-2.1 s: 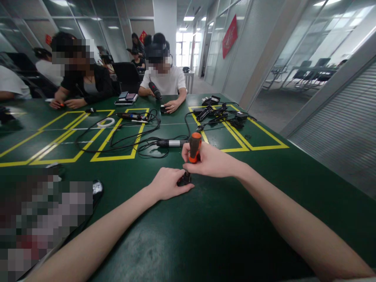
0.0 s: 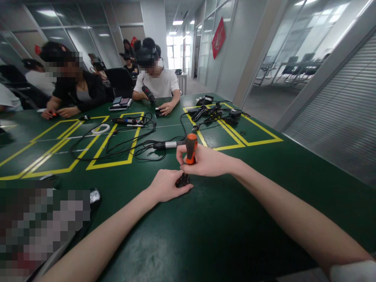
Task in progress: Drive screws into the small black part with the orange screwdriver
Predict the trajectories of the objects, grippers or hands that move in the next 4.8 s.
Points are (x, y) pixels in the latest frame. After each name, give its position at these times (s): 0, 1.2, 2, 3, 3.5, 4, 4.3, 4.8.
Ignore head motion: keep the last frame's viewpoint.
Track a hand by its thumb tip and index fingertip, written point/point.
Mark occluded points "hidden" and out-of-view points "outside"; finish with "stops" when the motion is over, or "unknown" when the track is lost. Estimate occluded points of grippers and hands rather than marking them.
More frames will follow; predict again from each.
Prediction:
orange and black screwdriver: (191, 153) (190, 153) (196, 156) (188, 152) (197, 156) (200, 155) (196, 154) (196, 155)

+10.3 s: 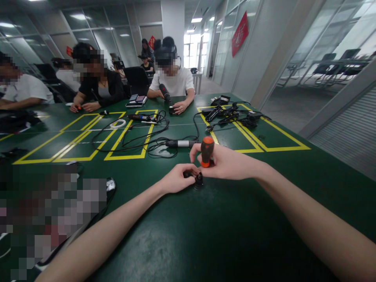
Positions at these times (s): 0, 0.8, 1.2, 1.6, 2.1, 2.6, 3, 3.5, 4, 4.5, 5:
orange and black screwdriver: (206, 156) (211, 156) (211, 156) (214, 155) (209, 154) (211, 154) (215, 157) (212, 155) (209, 154) stops
left hand: (194, 181)/(201, 179) (201, 191)/(199, 179) stops

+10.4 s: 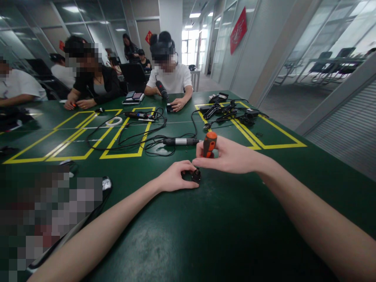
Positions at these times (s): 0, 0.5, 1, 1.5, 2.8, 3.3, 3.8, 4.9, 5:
orange and black screwdriver: (209, 148) (213, 149) (213, 148) (219, 147) (217, 151) (220, 155) (219, 153) (213, 152) (213, 151)
right hand: (191, 166)/(203, 166) (198, 167)/(202, 158) (194, 163)/(201, 161) (207, 158)/(206, 155) (216, 158)/(207, 157) (214, 160)/(207, 158) (214, 160)/(209, 157) (205, 163)/(203, 167) (206, 163)/(204, 165)

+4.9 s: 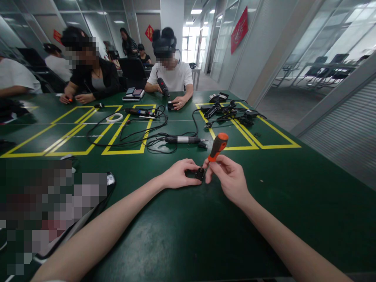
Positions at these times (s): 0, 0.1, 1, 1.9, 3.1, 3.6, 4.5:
orange and black screwdriver: (216, 150) (216, 150) (220, 152) (214, 147) (202, 148) (196, 144) (186, 149)
left hand: (202, 184)/(202, 179) (202, 184)/(202, 179) (201, 182)/(202, 169) (208, 186)/(205, 178) (208, 161)/(204, 152) (203, 157)/(205, 153) (207, 158)/(193, 116)
right hand: (208, 161)/(206, 164) (209, 160)/(206, 163) (205, 163)/(208, 164) (207, 161)/(206, 164) (204, 182)/(197, 170) (193, 182)/(195, 175) (193, 182)/(192, 175)

